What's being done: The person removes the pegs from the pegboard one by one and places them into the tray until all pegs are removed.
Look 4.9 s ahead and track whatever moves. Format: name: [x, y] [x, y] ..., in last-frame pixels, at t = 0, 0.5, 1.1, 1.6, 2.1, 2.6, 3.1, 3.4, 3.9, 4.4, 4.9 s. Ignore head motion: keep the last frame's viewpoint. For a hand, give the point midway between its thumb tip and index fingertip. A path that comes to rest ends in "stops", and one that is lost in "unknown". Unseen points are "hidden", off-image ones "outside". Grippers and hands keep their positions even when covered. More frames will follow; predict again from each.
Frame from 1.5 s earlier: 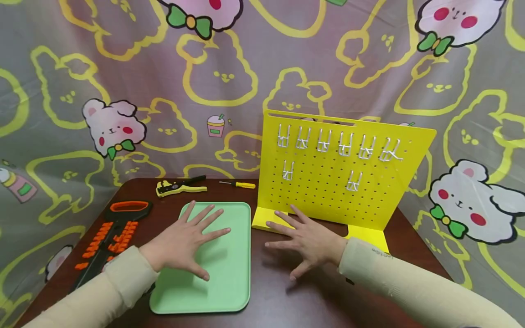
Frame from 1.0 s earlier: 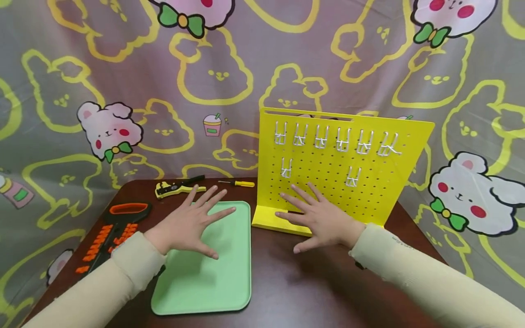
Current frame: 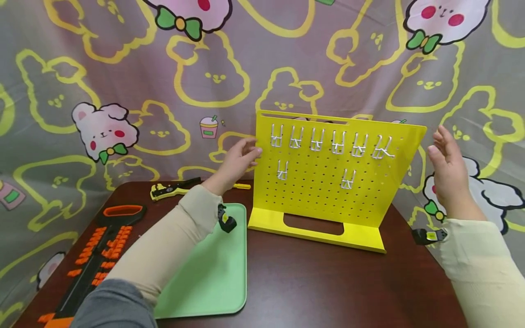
white metal peg hook: [276, 139] [276, 139] [278, 135] [275, 135] [262, 138] [213, 170] [189, 200] [191, 207] [193, 211] stops
left hand: [260, 145] [268, 137] [276, 135] [280, 140] [264, 148] [214, 180] [187, 210] [189, 216] [191, 217] [192, 215] [234, 172]
right hand: [435, 136] [407, 177] [398, 182] stops

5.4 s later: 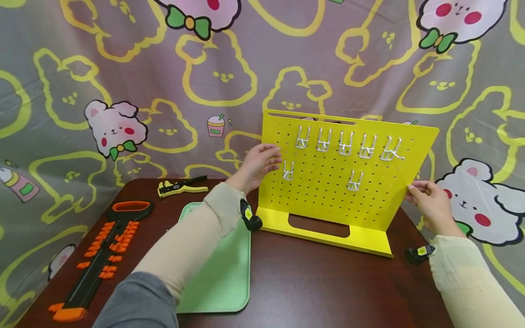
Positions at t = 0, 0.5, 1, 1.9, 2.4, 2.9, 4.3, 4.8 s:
white metal peg hook: [302, 140] [302, 140] [304, 139] [256, 148] [218, 172] [220, 198] [214, 207] [214, 207]
left hand: [279, 148] [305, 144] [309, 145] [258, 158] [220, 181] [218, 205] [211, 216] [224, 194]

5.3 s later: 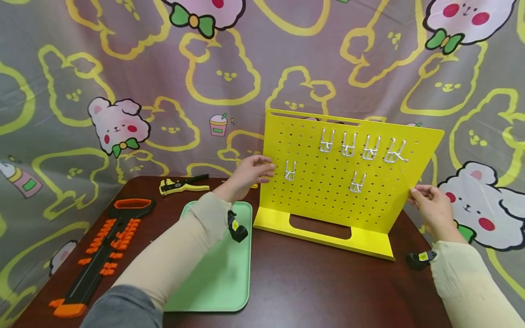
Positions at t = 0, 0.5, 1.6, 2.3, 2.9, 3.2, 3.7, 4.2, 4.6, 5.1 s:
white metal peg hook: [326, 144] [326, 144] [324, 142] [283, 136] [246, 152] [241, 171] [240, 196] [235, 201] stops
left hand: [273, 164] [313, 152] [331, 148] [285, 144] [248, 161] [242, 182] [240, 206] [236, 211] stops

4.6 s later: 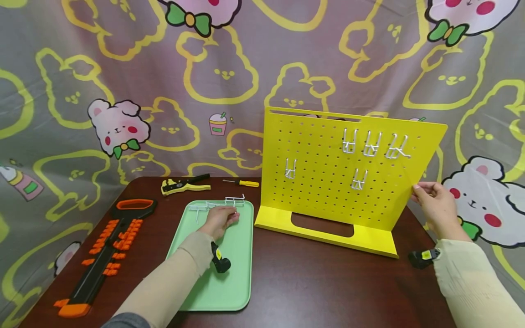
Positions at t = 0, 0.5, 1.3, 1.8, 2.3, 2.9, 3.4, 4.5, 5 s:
white metal peg hook: [349, 145] [349, 145] [349, 145] [349, 145] [349, 145] [349, 145] [349, 145] [321, 144] [258, 151]
left hand: [236, 210] [234, 211] [231, 215] [230, 210] [266, 168] [317, 144] [344, 145] [321, 152] [258, 159]

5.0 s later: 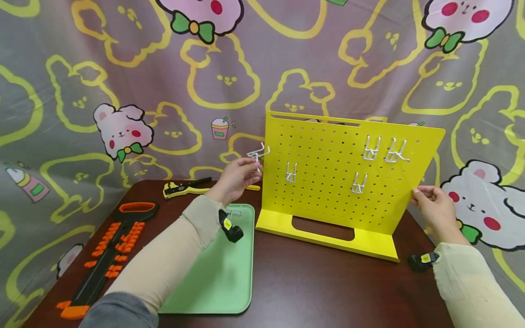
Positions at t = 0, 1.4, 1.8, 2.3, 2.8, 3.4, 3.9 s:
white metal peg hook: [258, 154] [197, 217] [197, 220] [197, 223] stops
left hand: [258, 162] [194, 228] [195, 229] [194, 232] [229, 204] [307, 166] [363, 154]

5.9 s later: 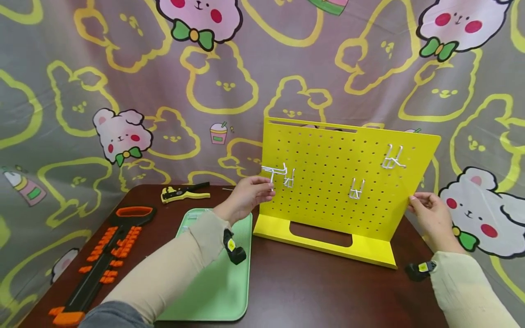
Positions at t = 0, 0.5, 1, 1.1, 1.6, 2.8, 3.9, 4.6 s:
white metal peg hook: [274, 171] [233, 183] [215, 209] [214, 212] [212, 221] hidden hidden [211, 230]
left hand: [273, 184] [232, 195] [211, 221] [211, 223] [210, 234] unknown

